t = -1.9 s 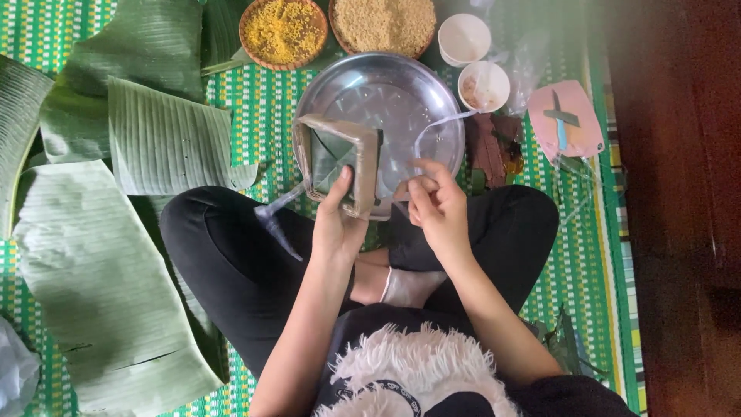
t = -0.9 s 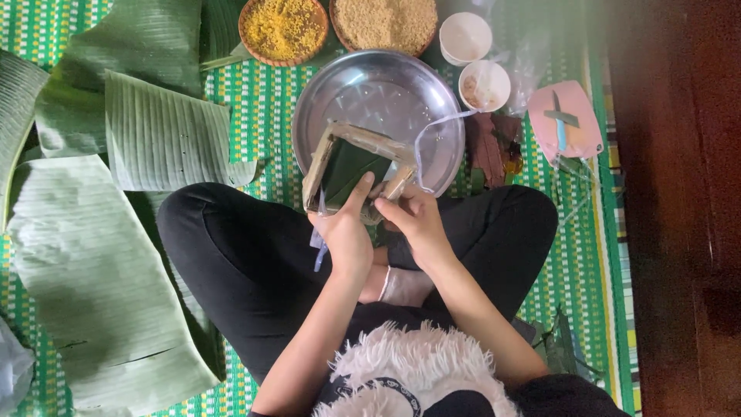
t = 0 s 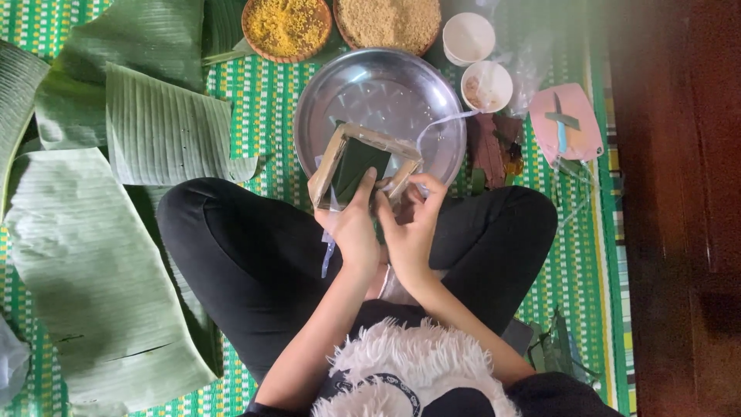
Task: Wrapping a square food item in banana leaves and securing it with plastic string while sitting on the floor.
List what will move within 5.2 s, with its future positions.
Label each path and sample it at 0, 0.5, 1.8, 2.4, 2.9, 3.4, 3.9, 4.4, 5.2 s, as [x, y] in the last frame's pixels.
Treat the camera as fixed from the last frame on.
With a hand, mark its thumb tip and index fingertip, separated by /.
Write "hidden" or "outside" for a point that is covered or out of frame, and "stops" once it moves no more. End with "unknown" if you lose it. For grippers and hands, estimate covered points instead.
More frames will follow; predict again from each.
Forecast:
square banana-leaf parcel in a mold frame: [364, 169] [358, 171] [362, 167] [401, 196] [392, 186] [389, 185] [372, 181] [379, 174] [378, 175]
pale plastic tying string: [329, 243] [326, 240] [392, 217] [338, 187] [399, 209] [404, 218] [386, 224] [390, 216] [387, 170]
left hand: [381, 164]/[340, 162] [370, 165]/[333, 164] [368, 161]/[350, 155] [410, 207]/[394, 178] [403, 200]/[382, 180] [396, 195]/[375, 181] [376, 190]/[356, 183] [380, 181]/[363, 175] [376, 183]/[371, 152]
right hand: [374, 198]/[413, 171] [375, 198]/[373, 188] [412, 249]/[399, 246] [415, 166]/[423, 146] [423, 181]/[427, 205] [414, 221]/[434, 150] [389, 237]/[377, 238] [398, 243]/[387, 251] [396, 173]/[405, 170]

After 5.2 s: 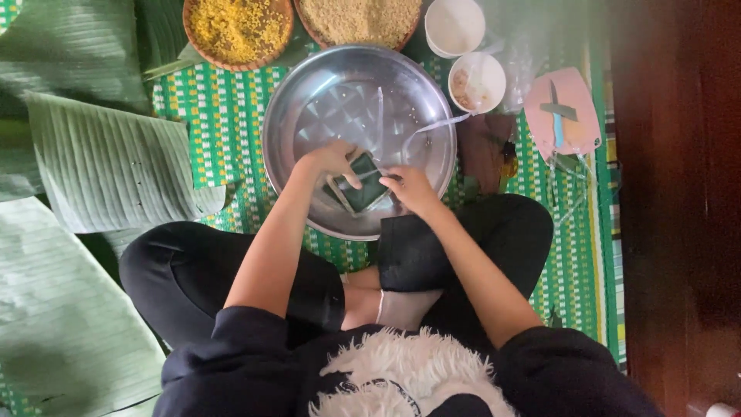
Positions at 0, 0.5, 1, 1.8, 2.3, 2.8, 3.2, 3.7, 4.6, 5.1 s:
pale plastic tying string: [370, 173] [367, 160] [363, 167] [379, 159] [390, 182] [372, 171] [376, 174] [374, 173] [369, 174] [364, 177]
left hand: [359, 188]/[352, 153] [313, 185]/[291, 166] [351, 179]/[326, 158] [344, 158]/[349, 161] [389, 185]/[389, 186] [387, 194]/[380, 175] [392, 194]/[348, 167] [393, 194]/[353, 167] [327, 177]/[336, 182] [347, 201]/[349, 202]
right hand: [380, 178]/[389, 173] [373, 168]/[395, 154] [381, 170]/[374, 150] [398, 160]/[401, 172] [399, 159]/[382, 139] [375, 165]/[367, 160] [389, 145]/[372, 142] [385, 141]/[370, 138] [394, 141]/[389, 140] [377, 133]/[369, 137]

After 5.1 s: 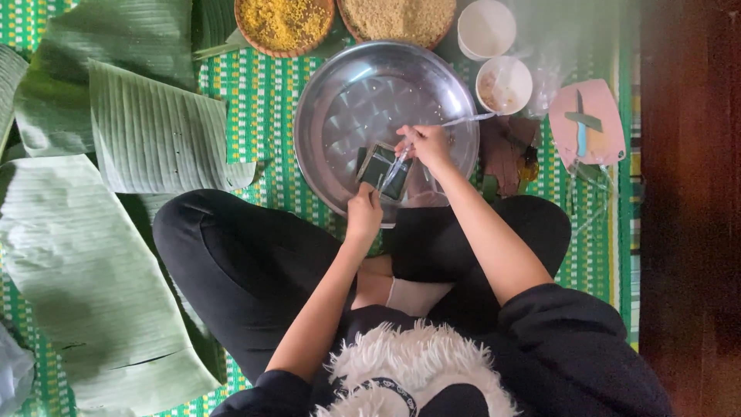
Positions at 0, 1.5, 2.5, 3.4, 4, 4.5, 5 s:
square banana-leaf parcel in a mold frame: [383, 171] [383, 171] [391, 178] [391, 176] [390, 175] [396, 181] [386, 173]
left hand: [372, 190]/[374, 192] [377, 202]/[372, 202] [360, 187]/[376, 153] [362, 193]/[377, 151] [361, 196]/[371, 159] [385, 161]/[416, 129] [372, 195]/[376, 202]
right hand: [408, 126]/[399, 131] [431, 168]/[430, 154] [399, 211]/[417, 170] [397, 211]/[415, 174] [396, 209]/[412, 178] [412, 188]/[420, 177] [401, 147]/[399, 153]

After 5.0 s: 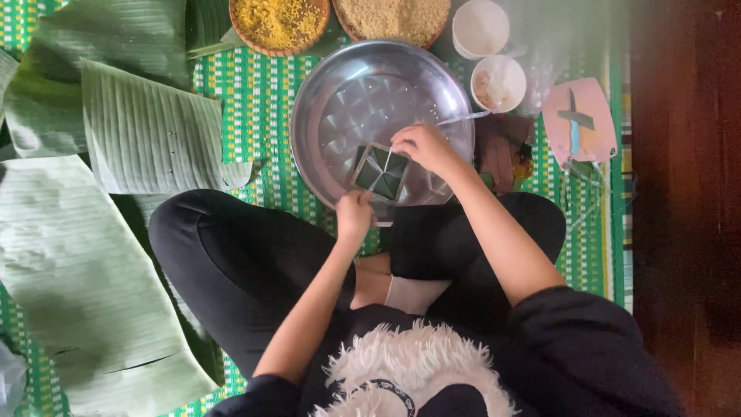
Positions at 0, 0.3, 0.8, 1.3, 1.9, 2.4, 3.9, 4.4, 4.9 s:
left hand: [367, 194]/[372, 202] [368, 198]/[373, 205] [347, 179]/[347, 176] [347, 176]/[346, 171] [346, 178]/[346, 173] [344, 182]/[344, 171] [353, 171]/[350, 177] stops
right hand: [396, 146]/[394, 152] [391, 142]/[390, 147] [412, 161]/[411, 163] [408, 172]/[408, 171] [412, 167]/[411, 167] [412, 168]/[413, 167] [418, 168]/[419, 167] [418, 168]/[419, 167] [424, 165]/[424, 164]

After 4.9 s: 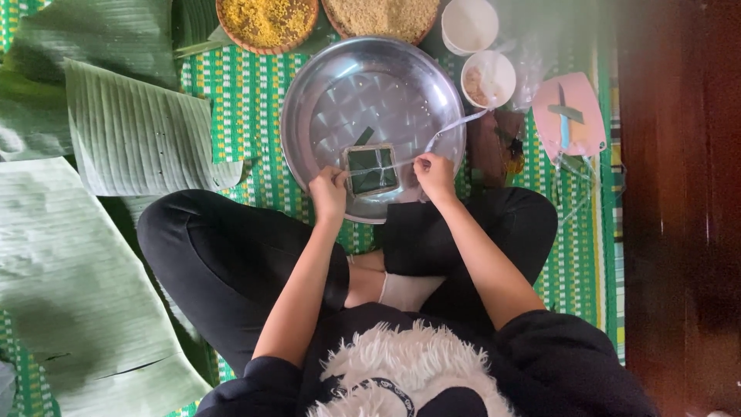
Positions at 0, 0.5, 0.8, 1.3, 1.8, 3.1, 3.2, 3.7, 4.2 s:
left hand: [341, 172]/[343, 176] [342, 171]/[343, 176] [345, 173]/[342, 175] [344, 168]/[341, 170] [349, 137]/[345, 137] [351, 156]/[356, 158] [358, 152]/[365, 156] [363, 152]/[373, 156] [354, 149]/[357, 148]
right hand: [417, 162]/[416, 161] [417, 161]/[415, 162] [418, 163]/[416, 162] [422, 157]/[423, 159] [414, 185]/[412, 189] [414, 138]/[408, 155] [407, 134]/[399, 144] [385, 175]/[376, 159] [379, 164]/[381, 164]

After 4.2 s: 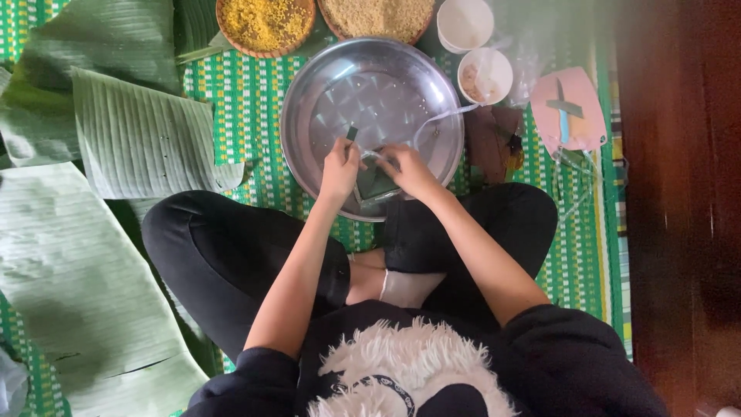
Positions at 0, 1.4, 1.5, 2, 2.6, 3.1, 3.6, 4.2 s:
left hand: [352, 148]/[355, 146] [347, 168]/[349, 153] [353, 171]/[354, 157] [351, 164]/[351, 169] [343, 166]/[348, 172] [336, 156]/[342, 165] [349, 146]/[354, 157] [336, 166]/[333, 166]
right hand: [377, 162]/[380, 162] [416, 135]/[416, 121] [391, 154]/[388, 143] [397, 156]/[399, 157] [402, 156]/[406, 159] [402, 150]/[401, 154] [386, 146]/[376, 147] [380, 156]/[372, 158]

